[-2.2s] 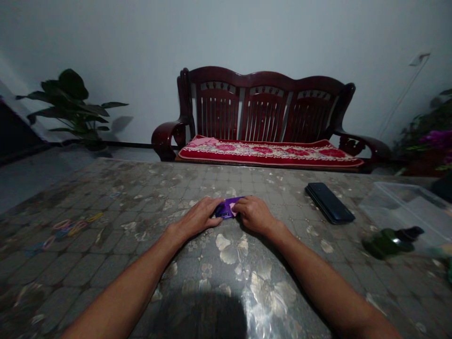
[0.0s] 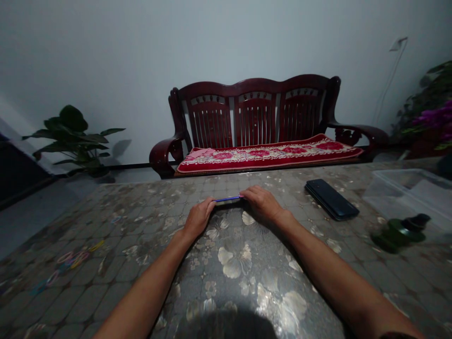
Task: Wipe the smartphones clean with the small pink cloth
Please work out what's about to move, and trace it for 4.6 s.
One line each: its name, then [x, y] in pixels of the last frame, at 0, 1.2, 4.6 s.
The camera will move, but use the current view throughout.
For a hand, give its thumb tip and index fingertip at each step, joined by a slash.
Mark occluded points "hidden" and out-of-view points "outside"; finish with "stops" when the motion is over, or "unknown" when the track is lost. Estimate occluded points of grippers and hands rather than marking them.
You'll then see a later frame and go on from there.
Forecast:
purple-backed smartphone: [228, 200] [224, 197] [219, 203]
small pink cloth: [242, 196] hidden [231, 205]
left hand: [215, 203]/[218, 205] [221, 184]/[230, 185] [214, 198]/[224, 190]

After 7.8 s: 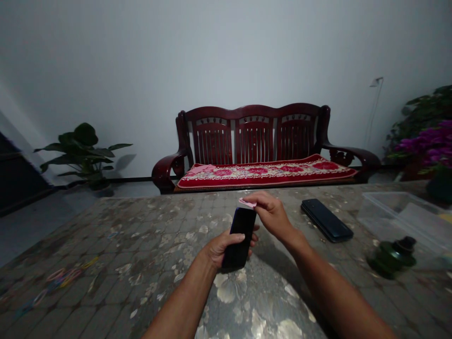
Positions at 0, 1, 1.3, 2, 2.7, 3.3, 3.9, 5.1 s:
purple-backed smartphone: [240, 236] [239, 243] [242, 244] stops
small pink cloth: [248, 202] [254, 207] [249, 214] [242, 225] [239, 227] [240, 226] [239, 230] [236, 238]
left hand: [245, 238]/[254, 229] [235, 220]/[250, 231] [235, 227]/[244, 228] [234, 229]/[237, 225] [240, 232]/[242, 228] [231, 248]/[236, 236] [238, 275]/[243, 265] [235, 270]/[244, 272]
right hand: [253, 203]/[242, 202] [251, 206]/[248, 204] [248, 214]/[243, 214] [249, 226]/[239, 224] [241, 228]/[238, 228] [244, 225]/[239, 226] [245, 230]/[238, 233] [247, 241]/[236, 245]

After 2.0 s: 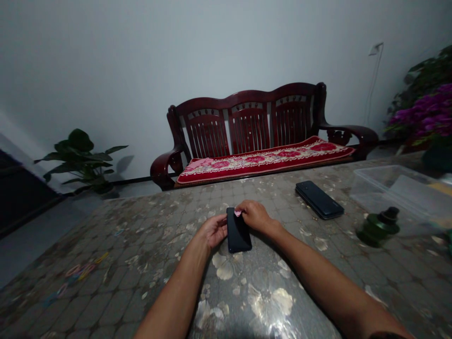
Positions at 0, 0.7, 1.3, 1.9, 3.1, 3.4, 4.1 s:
small pink cloth: [237, 213] [235, 215] [236, 213] [235, 217] [232, 224] [233, 218] [231, 211]
left hand: [229, 216]/[232, 213] [234, 219]/[236, 215] [227, 234]/[231, 223] [235, 257]/[239, 248] [231, 252]/[239, 254] stops
right hand: [244, 213]/[235, 212] [237, 215]/[234, 215] [240, 213]/[235, 213] [240, 217]/[234, 220] [242, 226]/[232, 231] [240, 219]/[234, 223] [237, 214]/[230, 216]

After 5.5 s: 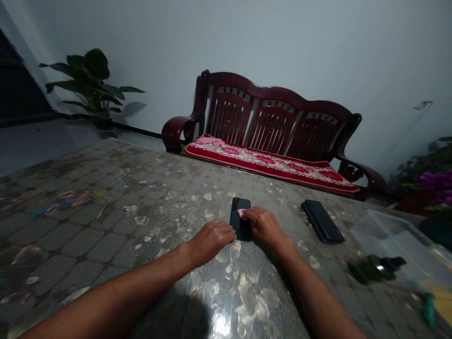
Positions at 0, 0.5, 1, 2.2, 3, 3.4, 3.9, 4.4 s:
purple-backed smartphone: hidden [241, 217] [241, 219] [237, 216] [243, 224] [246, 227] [248, 229] [244, 228]
small pink cloth: [241, 214] [242, 223] [240, 225] [258, 212] [259, 207] [256, 209] [251, 213] [239, 211]
right hand: [249, 220]/[239, 219] [250, 227]/[242, 229] [247, 231]/[240, 234] [267, 218]/[256, 214] [267, 213]/[257, 208] [263, 215]/[254, 209] [257, 218]/[248, 216] [248, 215]/[238, 212]

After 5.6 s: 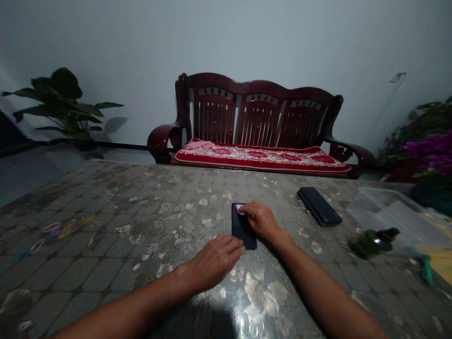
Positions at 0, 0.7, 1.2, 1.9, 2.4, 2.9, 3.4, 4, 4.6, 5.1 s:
small pink cloth: [240, 209] [238, 211] [239, 208] [239, 211] [236, 206] [241, 210] [242, 219] [237, 225] [242, 226] [247, 233]
left hand: [237, 258]/[246, 253] [237, 258]/[244, 253] [237, 259]/[245, 252] [236, 256]/[245, 252] [237, 254]/[245, 253] [219, 214]/[233, 204] [231, 210]/[243, 209] [224, 207]/[238, 204] stops
right hand: [247, 214]/[237, 213] [246, 213]/[236, 213] [246, 212]/[237, 212] [247, 215]/[238, 216] [243, 211]/[235, 211] [248, 213]/[240, 214] [251, 222]/[243, 225] [245, 227]/[237, 230] [250, 228]/[242, 233] [255, 236]/[249, 241]

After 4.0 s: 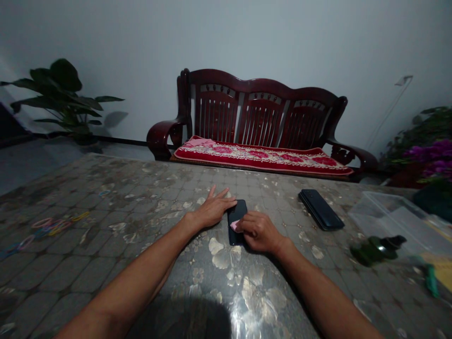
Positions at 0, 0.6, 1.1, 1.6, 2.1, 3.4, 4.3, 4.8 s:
purple-backed smartphone: [238, 222] [239, 220] [239, 220] [240, 220] [239, 219] [241, 214] [243, 212] [244, 212]
small pink cloth: [236, 226] [241, 227] [246, 235] [249, 235] [250, 234] [253, 216] [255, 211] [256, 210]
left hand: [223, 207]/[238, 204] [223, 207]/[236, 203] [224, 207]/[236, 204] [229, 209]/[235, 204] [229, 210]/[235, 203] [230, 208]/[226, 204] [230, 221]/[231, 210] [232, 222]/[231, 212]
right hand: [245, 228]/[236, 231] [250, 230]/[241, 235] [254, 238]/[248, 244] [255, 239]/[251, 244] [257, 239]/[253, 244] [261, 221]/[252, 218] [262, 217]/[253, 215] [261, 216]/[253, 215]

